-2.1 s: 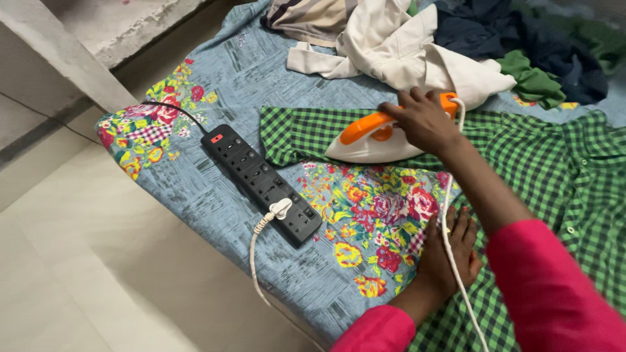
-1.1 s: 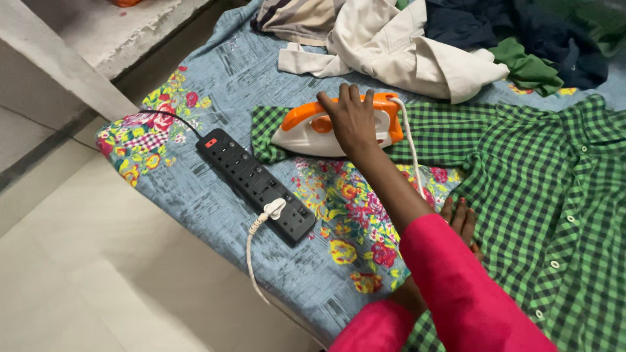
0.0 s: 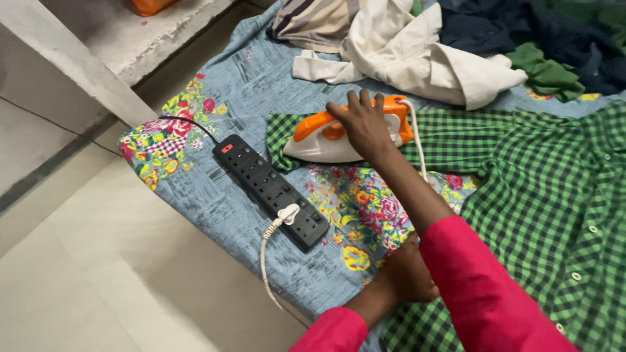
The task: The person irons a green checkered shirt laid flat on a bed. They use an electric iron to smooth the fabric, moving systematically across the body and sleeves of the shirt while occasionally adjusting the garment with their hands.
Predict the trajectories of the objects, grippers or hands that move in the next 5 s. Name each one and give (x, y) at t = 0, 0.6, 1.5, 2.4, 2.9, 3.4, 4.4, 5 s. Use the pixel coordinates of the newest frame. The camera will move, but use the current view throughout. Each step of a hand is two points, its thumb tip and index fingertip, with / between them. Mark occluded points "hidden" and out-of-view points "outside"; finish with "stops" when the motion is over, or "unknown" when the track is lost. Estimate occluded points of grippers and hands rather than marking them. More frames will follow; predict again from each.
orange and white electric iron: (348, 134) (442, 126) (383, 124) (397, 123) (558, 130) (577, 140) (485, 280) (486, 294)
left hand: (453, 281)/(463, 252) (454, 275)/(468, 247) (358, 160)/(313, 148) (357, 165)/(316, 149) (353, 165)/(313, 150) (356, 164)/(316, 149) (407, 206)/(383, 173) (444, 299)/(445, 268)
right hand: (346, 118)/(330, 106) (452, 111)/(436, 93) (367, 118)/(371, 97) (381, 115)/(382, 95) (551, 110)/(566, 94) (594, 106)/(625, 92) (501, 251)/(533, 231) (499, 265)/(530, 241)

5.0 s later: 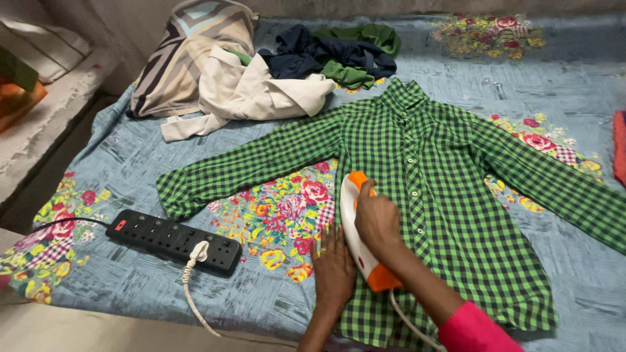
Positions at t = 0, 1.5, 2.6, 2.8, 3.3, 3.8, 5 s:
orange and white electric iron: (368, 230) (409, 251) (395, 171) (394, 178) (381, 244) (370, 262) (362, 214)
left hand: (346, 250)/(338, 227) (378, 271)/(372, 249) (362, 241)/(346, 213) (360, 239)/(346, 214) (336, 229)/(333, 211) (326, 232)/(323, 212) (343, 233)/(336, 213)
right hand: (366, 206)/(374, 180) (400, 219)/(411, 189) (390, 144)/(402, 124) (387, 149)/(402, 130) (370, 211)/(388, 185) (358, 228)/(377, 200) (412, 266)/(419, 249)

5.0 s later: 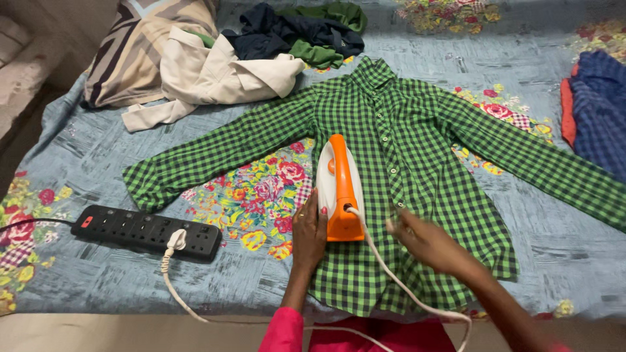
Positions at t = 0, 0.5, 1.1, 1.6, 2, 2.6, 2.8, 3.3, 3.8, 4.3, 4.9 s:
orange and white electric iron: (339, 190) (340, 172) (351, 188) (388, 267) (368, 209) (366, 201) (368, 221) (465, 243) (452, 239) (433, 175) (412, 129)
left hand: (323, 210)/(314, 191) (325, 215)/(319, 197) (320, 218)/(319, 194) (315, 220)/(312, 197) (329, 216)/(314, 197) (492, 325)/(462, 282) (458, 309)/(457, 288) outside (417, 247)/(401, 210) (413, 242)/(401, 206) (413, 241)/(400, 208)
right hand: (389, 233)/(395, 217) (341, 170)/(344, 130) (354, 185)/(353, 142) (394, 263)/(392, 211) (357, 198)/(365, 157) (357, 191)/(365, 151) (357, 203)/(363, 165) (461, 226)/(468, 180) (449, 222)/(462, 182) (429, 164)/(438, 127) (408, 116)/(421, 84)

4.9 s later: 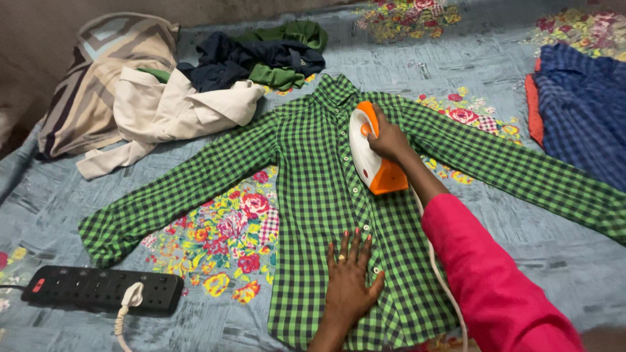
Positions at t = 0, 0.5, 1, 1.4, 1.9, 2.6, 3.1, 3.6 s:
orange and white electric iron: (375, 149) (385, 171) (392, 197) (452, 257) (421, 199) (390, 133) (384, 118) (447, 127)
left hand: (382, 271)/(366, 236) (468, 291)/(450, 243) outside/(483, 319) (399, 341)/(414, 310) (408, 306)/(397, 306) (372, 213)/(367, 183) stops
right hand: (370, 136)/(378, 102) (379, 158)/(386, 125) (391, 187)/(393, 148) (454, 249)/(451, 199) (420, 189)/(422, 150) (385, 119)/(393, 88) (384, 117)/(379, 81) (464, 122)/(447, 93)

